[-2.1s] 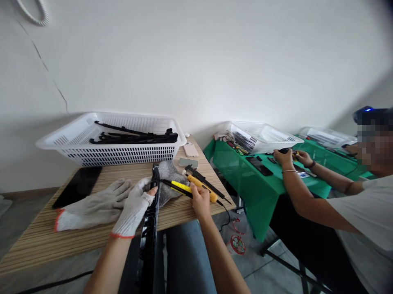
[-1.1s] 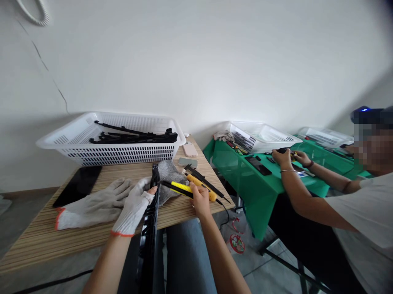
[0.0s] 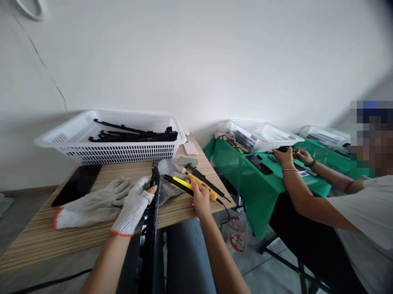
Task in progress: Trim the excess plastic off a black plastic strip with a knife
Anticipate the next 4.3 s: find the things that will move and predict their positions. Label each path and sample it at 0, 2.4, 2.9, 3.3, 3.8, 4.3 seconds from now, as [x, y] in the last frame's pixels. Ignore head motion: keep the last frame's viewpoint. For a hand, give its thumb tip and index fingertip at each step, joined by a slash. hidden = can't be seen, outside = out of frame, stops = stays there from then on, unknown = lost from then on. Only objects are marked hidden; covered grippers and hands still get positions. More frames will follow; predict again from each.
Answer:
long black plastic strip: [149, 229] hidden [148, 217] stops
yellow and black utility knife: [180, 184] [179, 187] [187, 183] [194, 180] [177, 188] [177, 188]
right hand: [190, 179]/[196, 197] [179, 193]/[179, 190] unknown

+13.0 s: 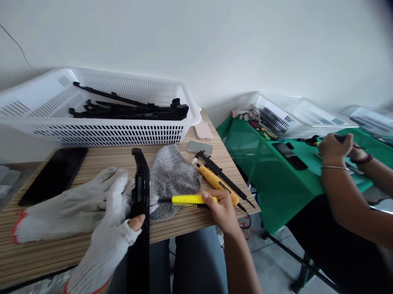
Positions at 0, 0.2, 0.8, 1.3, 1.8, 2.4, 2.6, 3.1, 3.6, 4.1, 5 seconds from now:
long black plastic strip: [140, 237] [140, 237] [144, 236] [146, 235] [146, 225] [147, 219] [147, 219] [149, 220] [150, 211] [150, 211] [150, 206]
yellow and black utility knife: [188, 199] [187, 204] [189, 196] [188, 198] [190, 201] [187, 199] [185, 199] [187, 197] [190, 189] [191, 197] [190, 198]
left hand: [144, 207]/[126, 174] [146, 211]/[131, 175] [147, 216]/[138, 179] [151, 218]/[139, 178] [154, 201]/[148, 184] [147, 192]/[150, 190] [148, 194]/[150, 190] [166, 201]/[160, 197] [161, 206]/[155, 182] [158, 201]/[154, 182] [162, 205]/[157, 185]
right hand: [196, 189]/[198, 210] [196, 190]/[199, 211] [196, 189]/[204, 210] [198, 187]/[205, 211] [205, 188]/[201, 210] [199, 194]/[188, 200] [196, 195]/[186, 199] [196, 192]/[187, 194] [202, 186]/[192, 190] [200, 189]/[193, 198] [198, 191]/[192, 199]

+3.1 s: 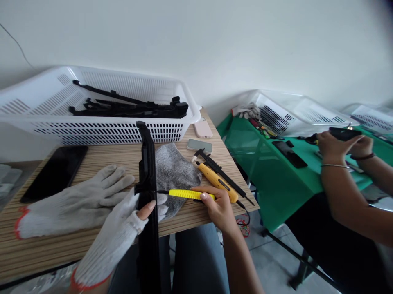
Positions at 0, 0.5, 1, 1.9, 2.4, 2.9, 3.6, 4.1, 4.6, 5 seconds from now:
long black plastic strip: [149, 216] [150, 208] [149, 208] [150, 203] [153, 199] [147, 201] [147, 198] [146, 189] [146, 183] [145, 178]
yellow and black utility knife: [186, 194] [190, 186] [191, 195] [189, 195] [190, 192] [191, 191] [185, 190] [185, 190] [190, 188] [187, 193]
left hand: [166, 198]/[160, 194] [160, 203]/[154, 180] [157, 198]/[154, 179] [162, 202]/[157, 182] [157, 204]/[153, 183] [159, 201]/[158, 185] [155, 203]/[158, 183] [151, 199]/[146, 187] unknown
right hand: [196, 189]/[187, 191] [201, 184]/[191, 187] [199, 186]/[192, 195] [197, 188]/[191, 197] [199, 186]/[192, 194] [200, 183]/[202, 202] [197, 182]/[198, 204] [197, 183]/[196, 203] [191, 195]/[186, 189] [185, 204]/[182, 195]

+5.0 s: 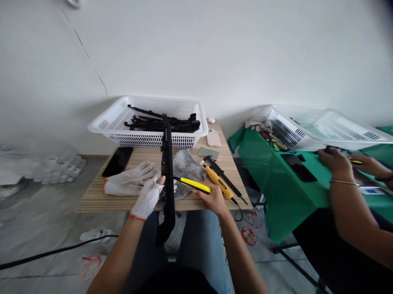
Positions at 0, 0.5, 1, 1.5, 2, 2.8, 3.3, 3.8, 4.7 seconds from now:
long black plastic strip: [168, 170] [171, 164] [167, 161] [167, 155] [165, 155] [165, 154] [164, 150] [162, 149] [163, 137]
left hand: [169, 175]/[168, 178] [175, 191]/[171, 174] [168, 176]/[165, 170] [172, 182]/[167, 169] [168, 180]/[164, 167] [171, 183]/[167, 170] [172, 182]/[166, 177] [170, 177]/[166, 172] [176, 181]/[172, 175]

